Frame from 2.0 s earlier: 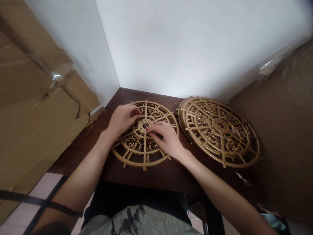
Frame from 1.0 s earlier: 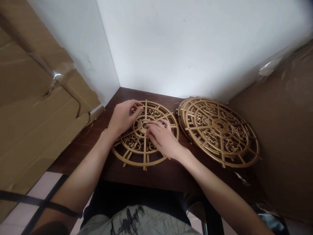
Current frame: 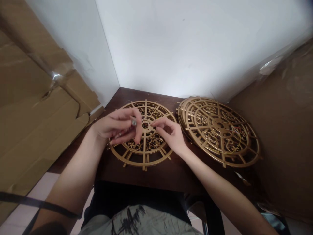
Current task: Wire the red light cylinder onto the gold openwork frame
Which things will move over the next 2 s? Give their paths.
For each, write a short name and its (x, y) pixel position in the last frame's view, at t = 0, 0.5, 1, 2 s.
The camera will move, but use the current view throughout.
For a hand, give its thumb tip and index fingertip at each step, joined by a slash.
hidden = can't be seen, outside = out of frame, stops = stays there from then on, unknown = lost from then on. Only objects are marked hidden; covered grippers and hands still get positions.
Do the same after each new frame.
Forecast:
red light cylinder: (124, 131) (137, 130) (137, 126) (136, 127)
left hand: (134, 123)/(141, 122) (149, 118)/(157, 114) (149, 112)/(151, 110) (147, 112)/(147, 111)
right hand: (157, 128)/(153, 127) (161, 122)/(159, 120) (159, 121)/(158, 119) (145, 143)/(138, 134)

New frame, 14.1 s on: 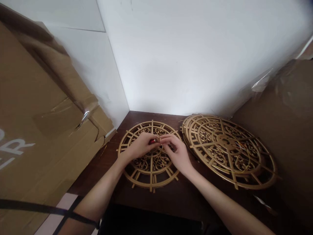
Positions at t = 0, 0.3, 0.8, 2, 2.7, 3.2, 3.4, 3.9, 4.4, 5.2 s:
red light cylinder: (153, 141) (148, 140) (143, 141) (143, 137) (142, 137) (143, 137) (144, 137) (144, 138) (143, 137) (139, 134)
left hand: (161, 144)/(160, 146) (159, 143)/(159, 144) (156, 146)/(157, 147) (155, 139)/(154, 141) (155, 139)/(155, 140) (156, 140)/(155, 141) (155, 140)/(156, 141) (156, 140)/(156, 141) (155, 137)/(154, 142) (151, 133)/(151, 134)
right hand: (165, 145)/(160, 144) (163, 149)/(157, 151) (160, 151)/(152, 149) (158, 156)/(149, 150) (158, 155)/(150, 149) (156, 157)/(149, 150) (155, 157)/(149, 149) (152, 159)/(151, 150) (158, 152)/(154, 144) (153, 142)/(154, 142)

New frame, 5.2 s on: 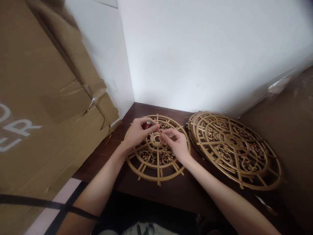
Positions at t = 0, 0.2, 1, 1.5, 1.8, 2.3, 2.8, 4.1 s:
red light cylinder: (146, 125) (148, 127) (149, 127) (150, 129) (149, 134) (150, 152) (157, 140) (154, 141)
left hand: (160, 126)/(159, 127) (162, 128)/(160, 129) (166, 130)/(163, 124) (166, 130)/(164, 125) (160, 125)/(160, 119) (163, 147)/(170, 144) (163, 132)/(166, 124) (168, 130)/(166, 129)
right hand: (161, 135)/(161, 135) (162, 135)/(162, 134) (164, 134)/(163, 134) (165, 132)/(166, 134) (167, 131)/(168, 132) (172, 129)/(173, 129) (170, 130)/(170, 132) (168, 130)/(167, 131)

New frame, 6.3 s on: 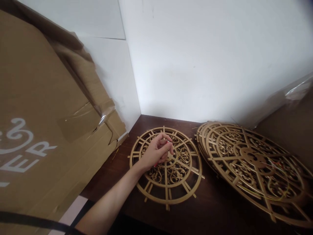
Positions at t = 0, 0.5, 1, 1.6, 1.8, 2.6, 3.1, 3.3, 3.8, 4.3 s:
left hand: (173, 143)/(170, 142) (174, 143)/(171, 142) (173, 142)/(170, 141) (174, 142)/(170, 142) (173, 143)/(170, 142) (174, 145)/(173, 143) (176, 147)/(174, 144) (175, 147)/(173, 144) (170, 139)/(168, 139) (167, 137)/(164, 140)

